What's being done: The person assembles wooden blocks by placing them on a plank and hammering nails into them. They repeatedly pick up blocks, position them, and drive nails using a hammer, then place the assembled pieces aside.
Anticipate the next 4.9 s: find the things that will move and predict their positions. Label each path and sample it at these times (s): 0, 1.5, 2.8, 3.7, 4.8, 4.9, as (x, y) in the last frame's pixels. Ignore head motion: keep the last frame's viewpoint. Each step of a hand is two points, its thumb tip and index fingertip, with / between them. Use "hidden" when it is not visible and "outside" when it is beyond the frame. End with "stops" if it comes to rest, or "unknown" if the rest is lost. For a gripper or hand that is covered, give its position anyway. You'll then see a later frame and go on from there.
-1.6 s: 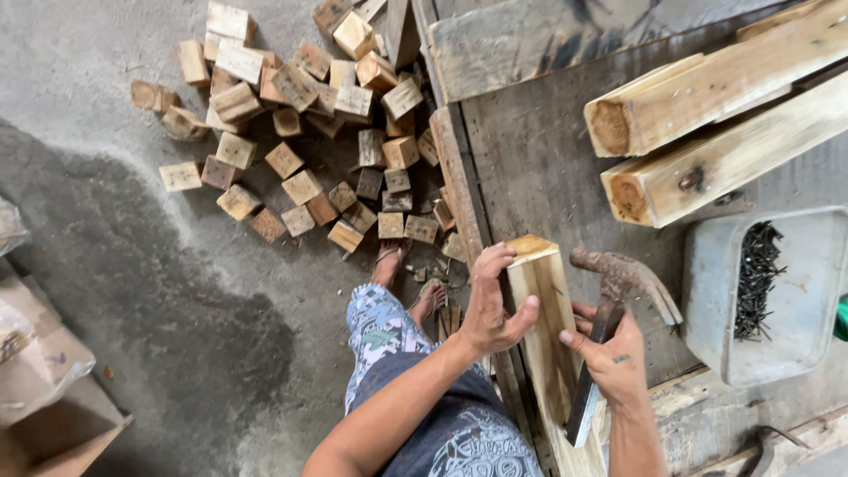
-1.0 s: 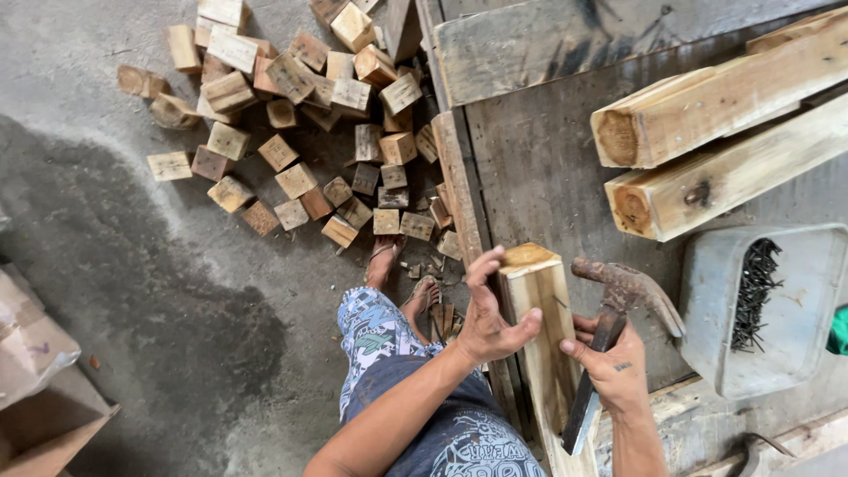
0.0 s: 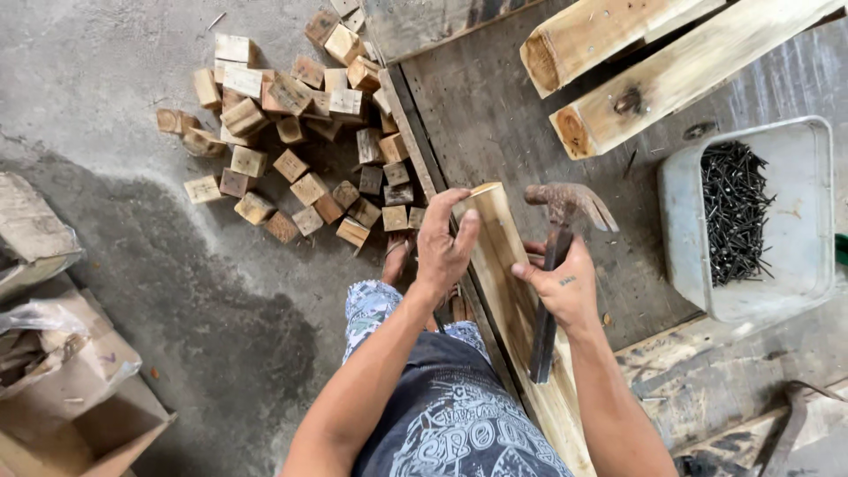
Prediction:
rusty claw hammer: (556, 248) (575, 238) (598, 249) (695, 237) (566, 261) (566, 261)
pale wooden plank with attached blocks: (537, 338) (542, 341) (553, 327) (551, 333) (540, 342) (540, 343)
left hand: (473, 213)/(467, 192) (481, 191)/(478, 178) (542, 235)/(471, 195) (542, 232)/(463, 194) (494, 239)/(446, 191) (486, 225)/(454, 184)
right hand: (517, 268)/(544, 242) (571, 280)/(579, 278) (578, 260)/(580, 239) (634, 258)/(647, 240) (549, 277)/(554, 275) (549, 279)/(555, 276)

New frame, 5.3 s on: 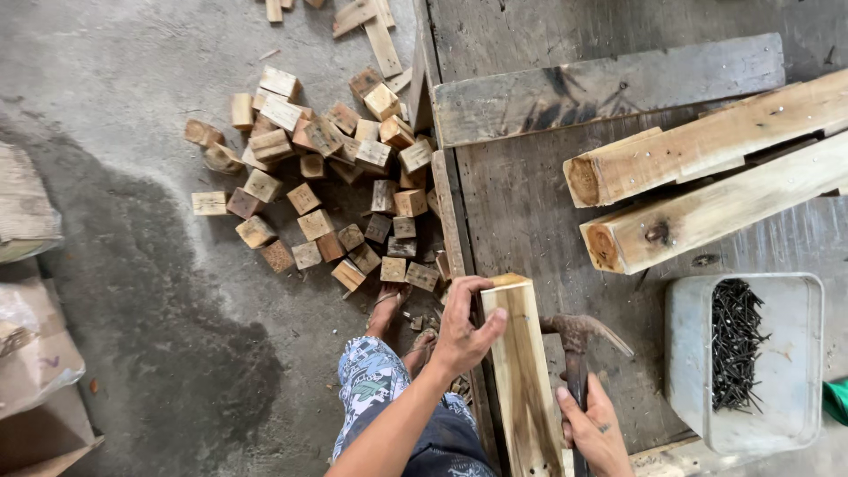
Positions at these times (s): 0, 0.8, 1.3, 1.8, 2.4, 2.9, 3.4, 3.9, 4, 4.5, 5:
rusty claw hammer: (575, 371) (585, 413) (531, 408) (538, 399) (499, 438) (472, 397) (489, 426) (493, 447) (494, 447) (569, 394) (531, 376)
pale wooden plank with attached blocks: (530, 424) (532, 433) outside outside outside outside outside outside outside outside outside
small bunch of dark nails: hidden hidden hidden hidden hidden hidden (632, 287) (490, 312) (491, 319) (479, 262) (480, 299)
left hand: (503, 310)/(487, 283) (529, 284)/(538, 284) (528, 308)/(533, 313) (537, 306)/(541, 309) (604, 321)/(619, 312) (704, 340)/(708, 346) (633, 310)/(652, 301) (499, 327)/(509, 325) (499, 332)/(510, 331) (488, 268)/(499, 263) (490, 303)/(492, 299)
right hand: (558, 390)/(560, 382) (548, 433)/(562, 430) (515, 434)/(532, 426) (510, 410)/(521, 414) (470, 449)/(500, 445) (476, 411)/(458, 398) (464, 434)/(474, 440) (470, 442)/(482, 450) (469, 442)/(479, 449) (543, 397)/(554, 393) (510, 391)/(523, 384)

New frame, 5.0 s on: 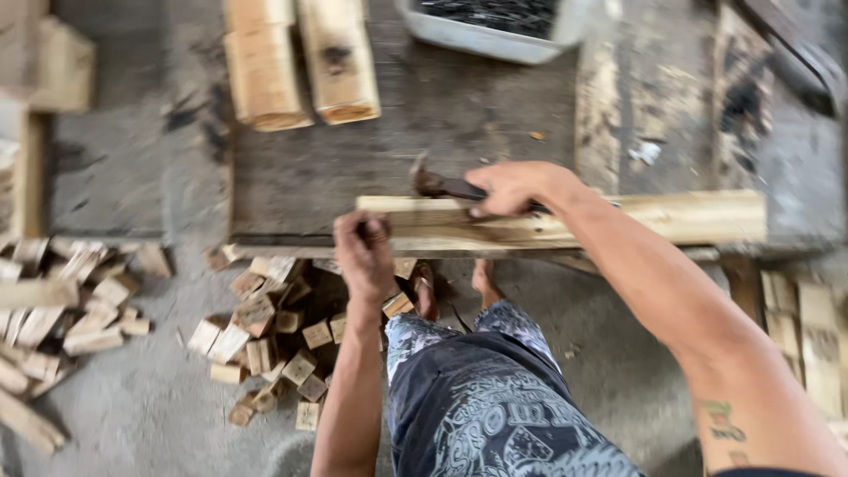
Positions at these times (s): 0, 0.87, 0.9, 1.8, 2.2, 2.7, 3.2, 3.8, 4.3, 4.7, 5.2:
rusty claw hammer: (466, 189) (467, 184) (464, 184) (536, 248) (541, 260) (534, 255) (505, 249) (666, 292) (686, 264) (673, 281) (648, 268)
pale wooden plank with attached blocks: (570, 223) (572, 224) (568, 222) (550, 226) (550, 226) (550, 226) (556, 227) (547, 222) stops
small bunch of dark nails: (367, 232) (372, 234) (373, 234) (411, 243) (416, 248) (350, 214) (383, 199) (382, 200) (381, 197) (383, 195) (387, 192)
left hand: (373, 223)/(369, 220) (382, 226)/(374, 217) (387, 227)/(379, 218) (424, 233)/(419, 224) (425, 234)/(422, 224) (371, 204)/(368, 187) (387, 186)/(385, 179) stops
right hand: (473, 216)/(475, 197) (466, 209)/(462, 186) (468, 209)/(465, 185) (518, 288)/(532, 280) (508, 291)/(522, 279) (521, 294)/(533, 279) (506, 282)/(518, 278) (553, 272)/(560, 259) (605, 284)/(604, 256) (625, 272)/(631, 247) (589, 279)/(595, 257)

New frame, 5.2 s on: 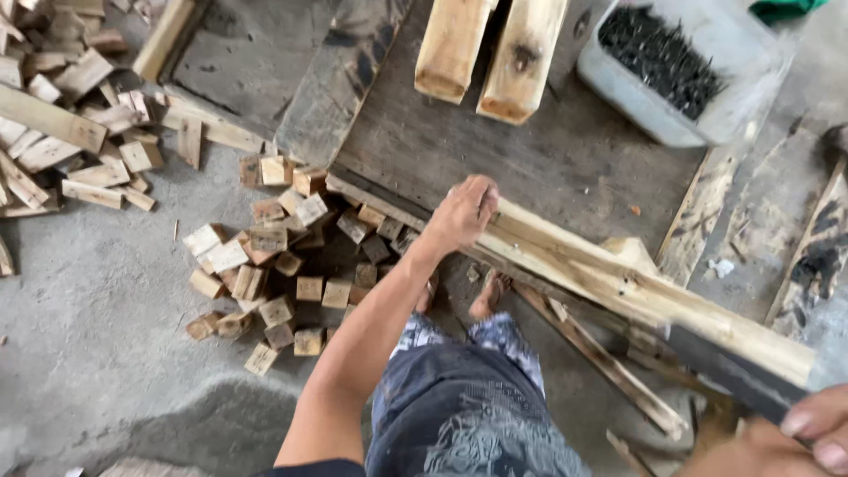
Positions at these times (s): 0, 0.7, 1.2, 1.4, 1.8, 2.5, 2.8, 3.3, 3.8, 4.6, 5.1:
rusty claw hammer: (755, 384) (568, 284) (594, 317) (530, 378) (559, 355) (559, 239) (736, 338) (744, 341) (753, 346) (582, 246) (589, 283)
left hand: (494, 193)/(491, 191) (494, 178)/(498, 175) (605, 258)/(597, 235) (601, 245)/(584, 235) (597, 236)/(589, 228) (630, 275)/(634, 237) (618, 285)/(638, 247) (617, 279)/(632, 247) (619, 284)/(634, 250) (619, 278)/(630, 253) (598, 288)/(612, 268)
right hand: (689, 369)/(695, 351) (553, 309)/(567, 304) (599, 331)/(605, 315) (550, 328)/(561, 314) (581, 297)/(598, 288) (572, 263)/(585, 255) (752, 331)/(720, 306) (653, 286)/(659, 256) (712, 326)/(707, 283) (582, 270)/(602, 244) (586, 308)/(595, 307)

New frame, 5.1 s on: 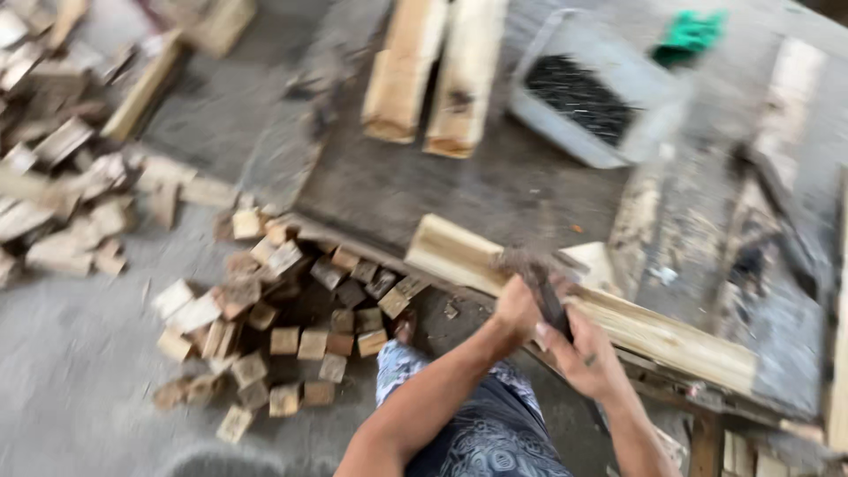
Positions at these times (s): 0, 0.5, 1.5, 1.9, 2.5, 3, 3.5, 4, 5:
rusty claw hammer: (549, 302) (716, 444) (664, 425) (657, 427) (666, 401) (686, 397) (685, 471) (606, 468) (627, 434)
small bunch of dark nails: hidden hidden hidden hidden (503, 253) (511, 253) (505, 269) (497, 257) (537, 312)
left hand: (559, 308)/(570, 287) (573, 290)/(565, 260) (554, 145)/(559, 134) (545, 118)/(544, 120) (495, 249)/(498, 244) (517, 253)/(520, 252) (507, 284)/(515, 263) (514, 258)/(512, 251) (546, 319)/(546, 317)
right hand: (548, 327)/(557, 325) (687, 442)/(689, 449) (635, 417)/(636, 430) (628, 415)/(630, 428) (639, 392)/(641, 400) (659, 393)/(662, 398) (656, 461)/(660, 467) (586, 470)/(590, 476) (604, 448)/(608, 451)

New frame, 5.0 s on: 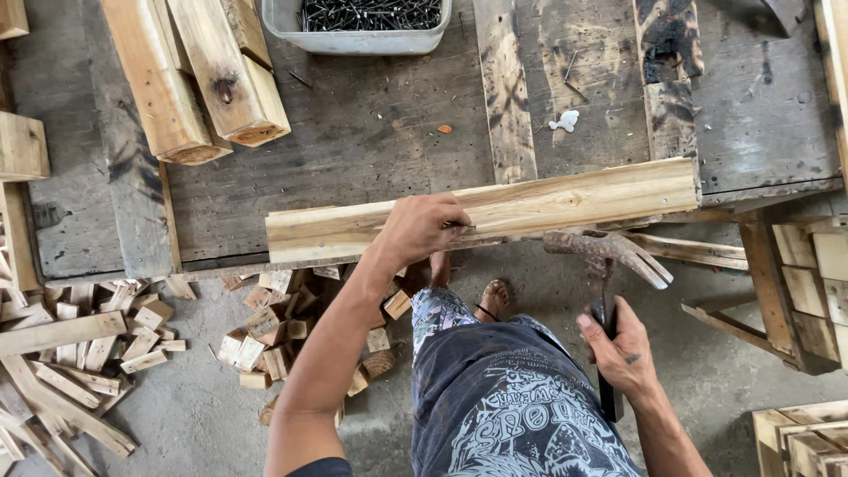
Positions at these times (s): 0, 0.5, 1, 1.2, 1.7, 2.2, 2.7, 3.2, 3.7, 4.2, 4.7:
rusty claw hammer: (603, 294) (619, 296) (618, 274) (597, 264) (555, 248) (594, 255) (563, 250) (569, 243) stops
small bunch of dark nails: (454, 225) (467, 216) (477, 220) (480, 218) (455, 203) (445, 188) (444, 182) (445, 181) (439, 171) (431, 186) (459, 194)
left hand: (466, 227)/(467, 225) (478, 216)/(484, 208) (481, 222)/(492, 216) (481, 222)/(493, 215) (462, 202)/(470, 168) (447, 194)/(446, 164) (451, 188)/(447, 160) (453, 186)/(447, 165) (445, 169)/(433, 152) (443, 190)/(439, 184) (470, 192)/(475, 188)
right hand: (581, 319)/(591, 319) (596, 319)/(602, 315) (601, 309)/(608, 298) (568, 293)/(582, 282) (556, 281)/(575, 261) (578, 289)/(593, 268) (577, 281)/(589, 268) (565, 271)/(580, 260) (559, 268)/(579, 260) (559, 264)/(576, 255) (559, 266)/(574, 262)

